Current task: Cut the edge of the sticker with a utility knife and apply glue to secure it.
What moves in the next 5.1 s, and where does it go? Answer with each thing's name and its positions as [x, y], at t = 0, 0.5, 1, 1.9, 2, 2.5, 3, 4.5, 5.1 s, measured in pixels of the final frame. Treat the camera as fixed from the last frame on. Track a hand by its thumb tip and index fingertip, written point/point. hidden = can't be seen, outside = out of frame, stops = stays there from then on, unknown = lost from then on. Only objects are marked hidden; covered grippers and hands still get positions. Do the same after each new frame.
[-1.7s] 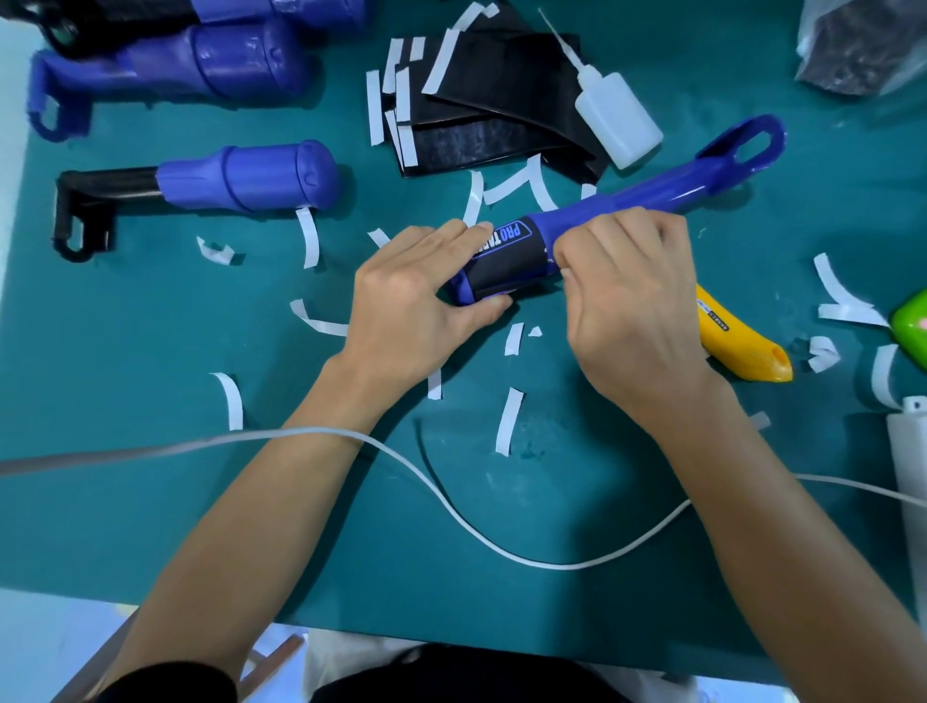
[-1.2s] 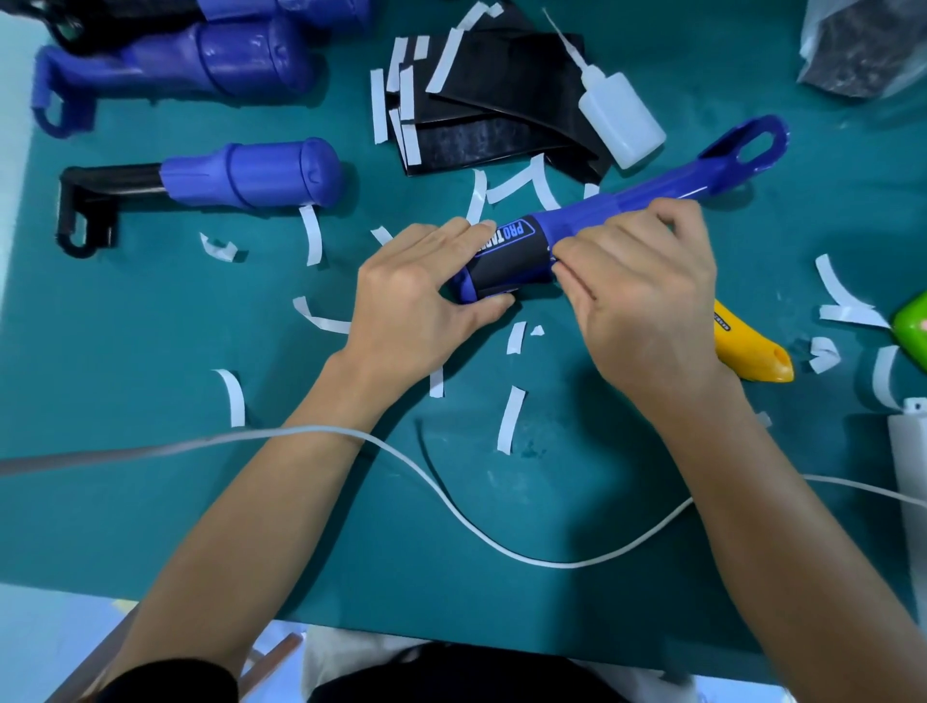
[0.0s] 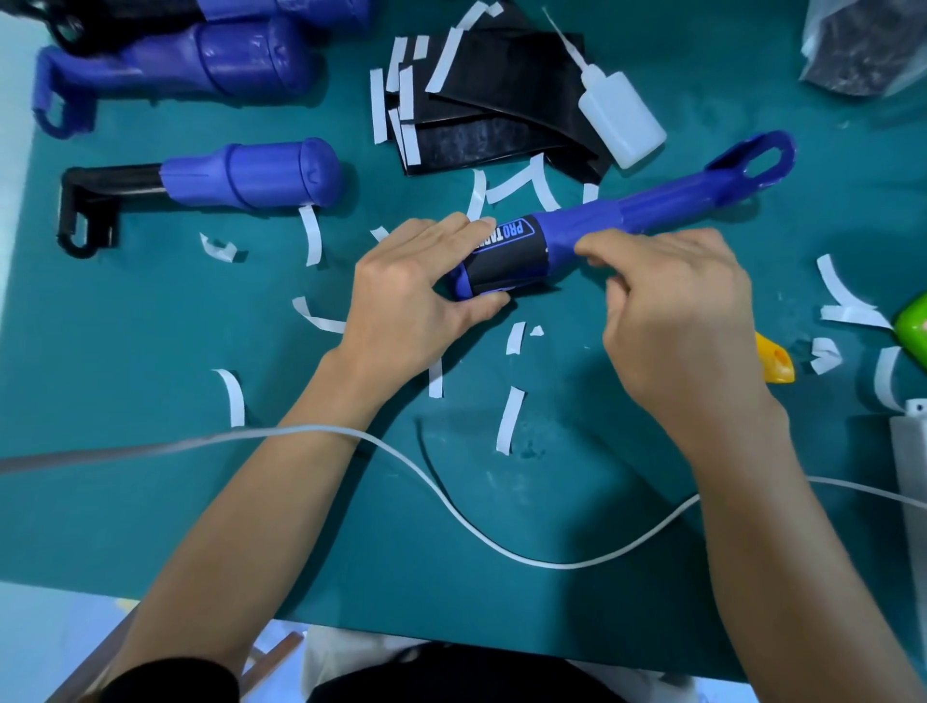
blue plastic shock body with black PRO TAPER sticker: [601, 220] [602, 226] [595, 235] [607, 251] [608, 252] [606, 252] [608, 246] [604, 235] [609, 234]
white glue bottle with needle nozzle: [621, 119] [621, 119] [621, 119] [621, 119] [621, 119] [621, 119] [621, 119] [668, 231] [694, 237]
left hand: [494, 289]/[472, 227] [491, 290]/[471, 224] [490, 289]/[473, 225] [504, 283]/[489, 214] [502, 278]/[488, 215] [485, 269]/[489, 216] [497, 290]/[498, 214] [493, 283]/[487, 215] [492, 282]/[489, 214]
right hand: [623, 276]/[600, 268] [579, 251]/[577, 271] [607, 255]/[605, 268] [525, 270]/[545, 208] [526, 269]/[547, 207] [528, 261]/[544, 209] [544, 248]/[544, 197] [665, 235]/[630, 216] [666, 250]/[652, 259]

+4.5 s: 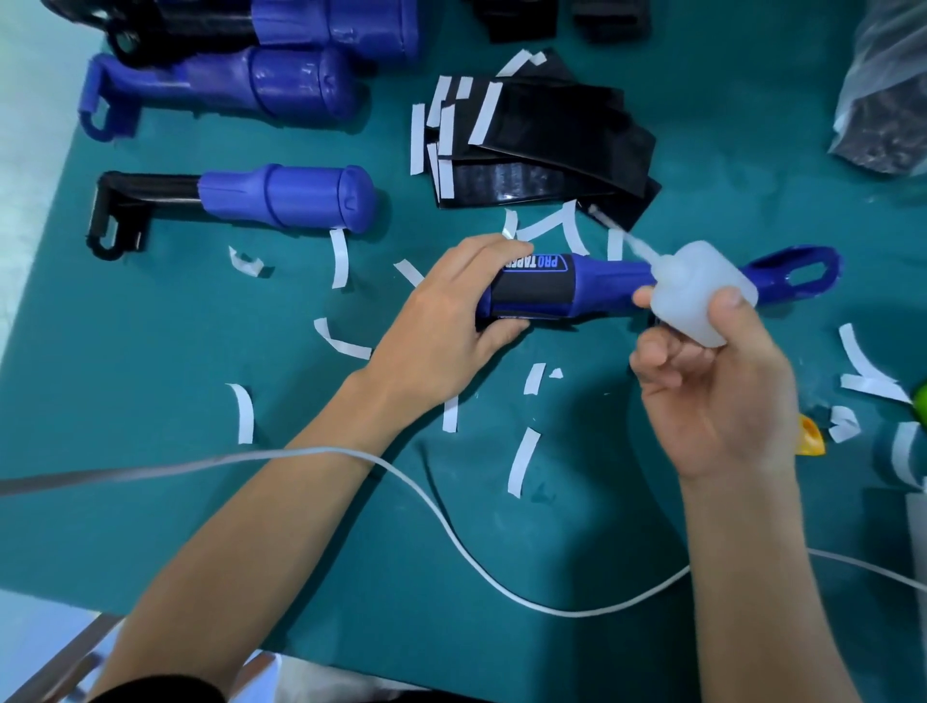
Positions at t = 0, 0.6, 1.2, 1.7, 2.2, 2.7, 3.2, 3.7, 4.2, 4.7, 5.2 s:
white glue bottle with needle nozzle: [700, 290] [728, 301] [677, 320] [651, 321] [653, 320] [659, 319] [653, 320] [653, 320] [655, 320] stops
right hand: [697, 294]/[662, 272] [697, 309]/[685, 319] [606, 304]/[608, 320] [584, 302]/[597, 310] [590, 304]/[590, 305] [595, 304]/[589, 313] [590, 303]/[587, 311] [590, 303]/[589, 311] [592, 302]/[591, 304] [599, 300]/[598, 308] [593, 308]/[591, 317]

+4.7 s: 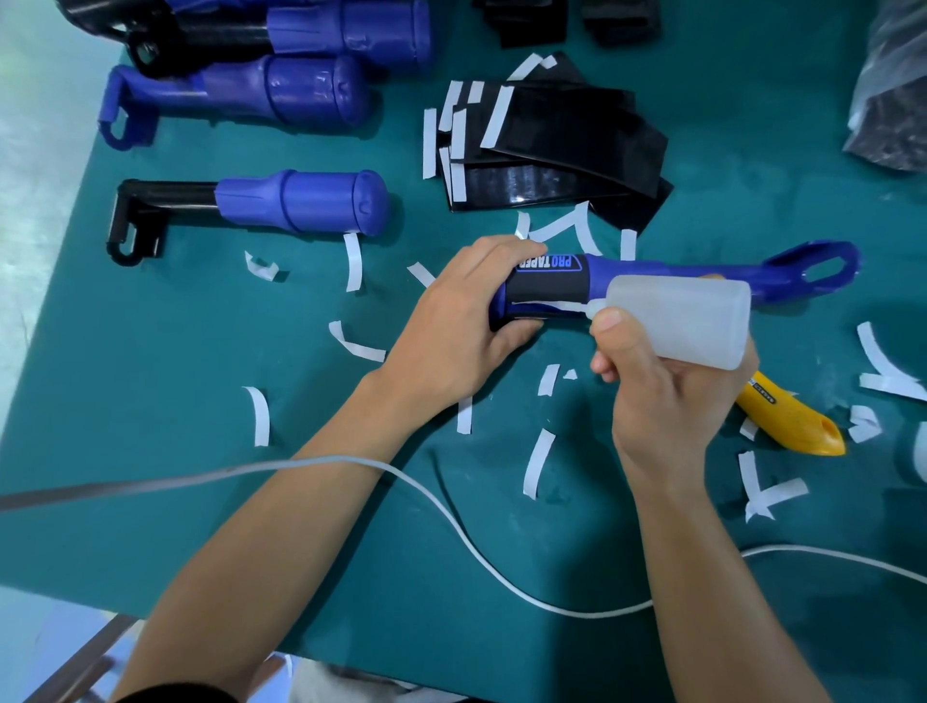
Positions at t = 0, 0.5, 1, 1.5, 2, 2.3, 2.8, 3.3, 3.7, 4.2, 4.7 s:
white glue bottle with needle nozzle: [676, 319] [677, 320] [674, 320] [674, 319] [676, 321] [679, 321] [689, 324] [699, 325] [708, 326] [724, 328] [738, 329]
right hand: [615, 300]/[612, 308] [609, 308]/[606, 317] [609, 306]/[605, 313] [608, 303]/[605, 307] [613, 304]/[610, 311] [616, 304]/[616, 312] [624, 305]/[624, 313] [636, 306]/[631, 316] [641, 309]/[637, 321] [658, 302]/[662, 314] [669, 306]/[675, 317]

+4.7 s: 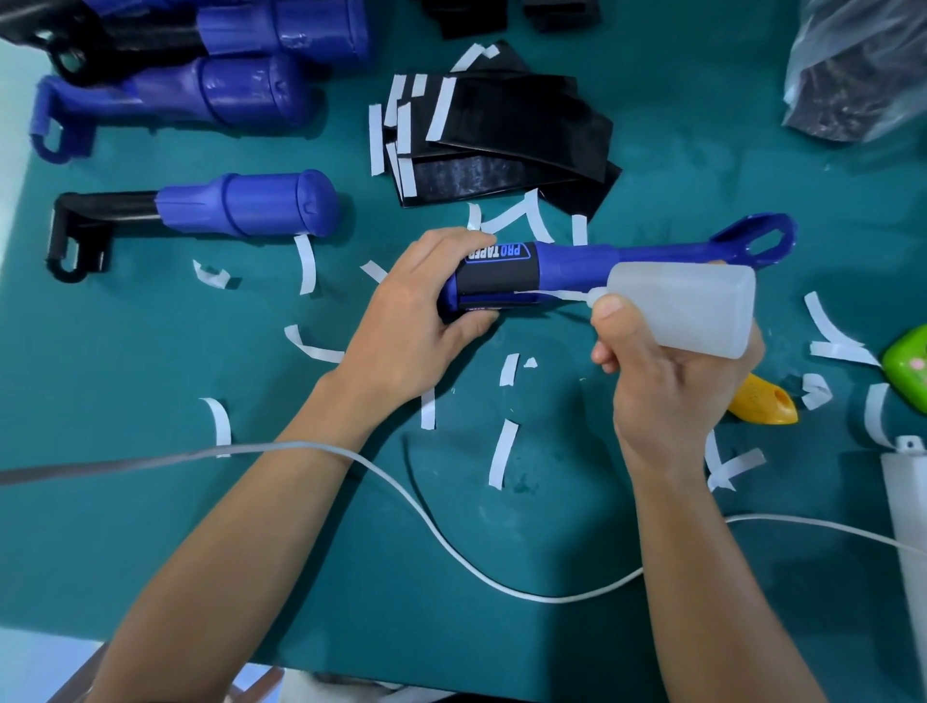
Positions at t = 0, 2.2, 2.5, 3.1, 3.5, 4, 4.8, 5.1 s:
white glue bottle with needle nozzle: [679, 306] hidden hidden [660, 122] stops
left hand: [486, 315]/[486, 249] [492, 309]/[488, 247] [486, 307]/[494, 248] [488, 298]/[494, 244] [482, 300]/[492, 245] [502, 300]/[493, 241] [486, 295]/[492, 246] [484, 293]/[492, 246]

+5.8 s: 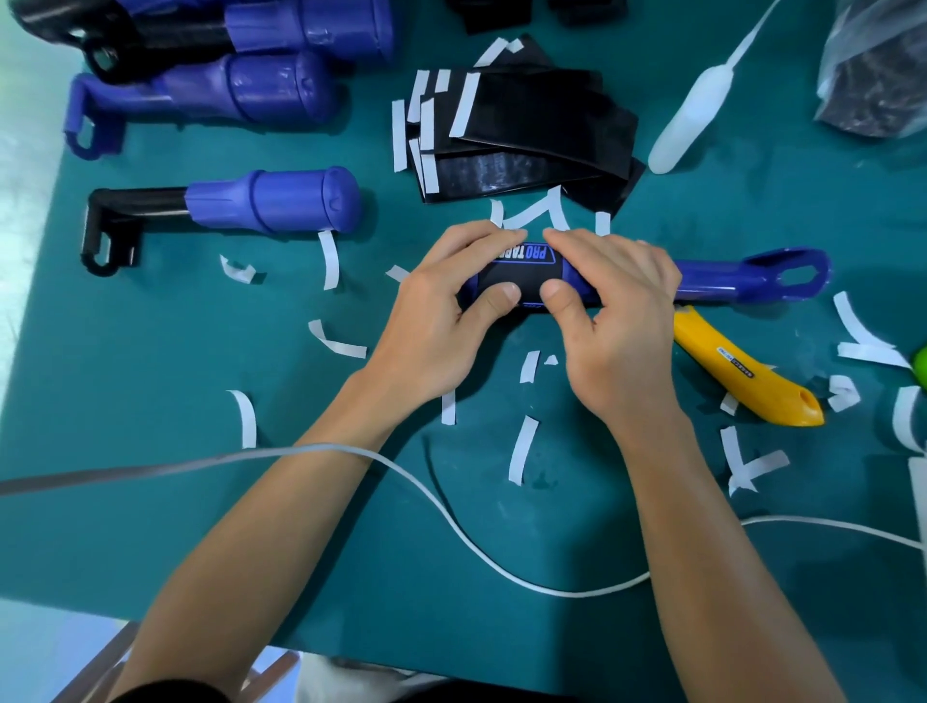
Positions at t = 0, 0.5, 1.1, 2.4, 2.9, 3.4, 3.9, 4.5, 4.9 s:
blue plastic shock body with black PRO TAPER sticker: [626, 278] [624, 277] [624, 277] [627, 280] [610, 277] [549, 346] [527, 356] stops
left hand: [505, 286]/[514, 237] [501, 309]/[497, 238] [493, 305]/[501, 243] [470, 252]/[480, 213] [467, 335]/[468, 205] [488, 290]/[459, 208] [485, 264]/[471, 205] [480, 261]/[465, 211] [467, 254]/[457, 208]
right hand: [555, 280]/[556, 239] [556, 279]/[555, 239] [557, 277]/[555, 241] [569, 277]/[562, 220] [595, 285]/[603, 234] [522, 370]/[521, 295] [501, 371]/[495, 336] [495, 374]/[493, 343] [498, 379]/[494, 346]

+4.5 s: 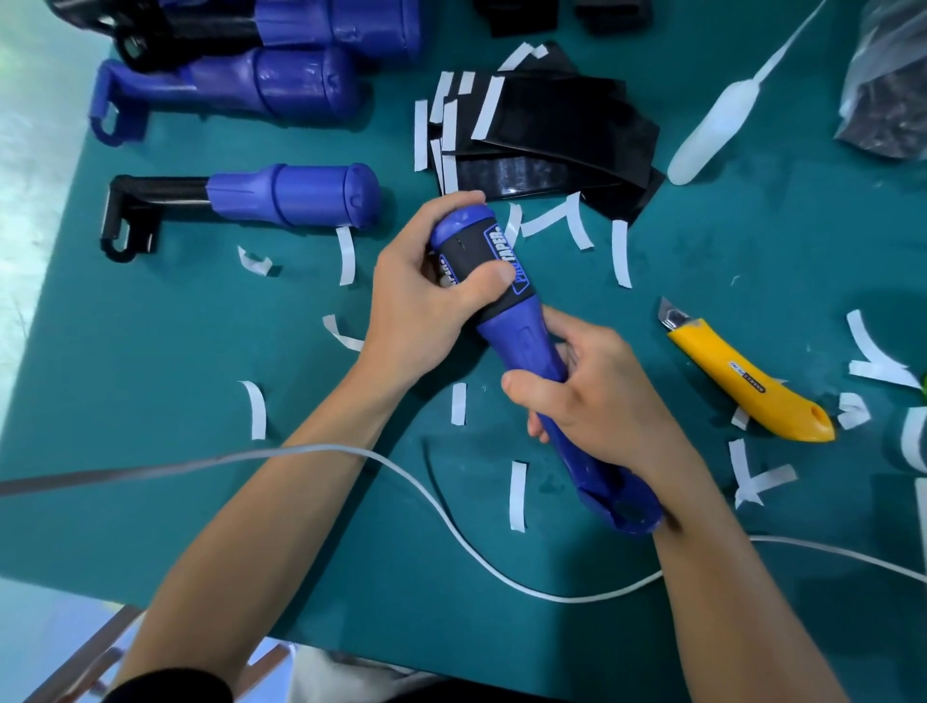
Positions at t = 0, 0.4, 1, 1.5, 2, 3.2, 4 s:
blue plastic shock body with black PRO TAPER sticker: [539, 365] [539, 366] [543, 367] [558, 373] [558, 378] [574, 379] [598, 338]
left hand: [499, 264]/[485, 213] [486, 256]/[477, 210] [515, 284]/[489, 212] [516, 289]/[497, 207] [508, 284]/[496, 215] [439, 238]/[481, 245] [472, 252]/[481, 224]
right hand: [509, 377]/[508, 346] [511, 382]/[509, 349] [513, 379]/[515, 355] [530, 377]/[537, 368] [531, 381]/[539, 371] [604, 426]/[585, 319] [562, 329]/[578, 279]

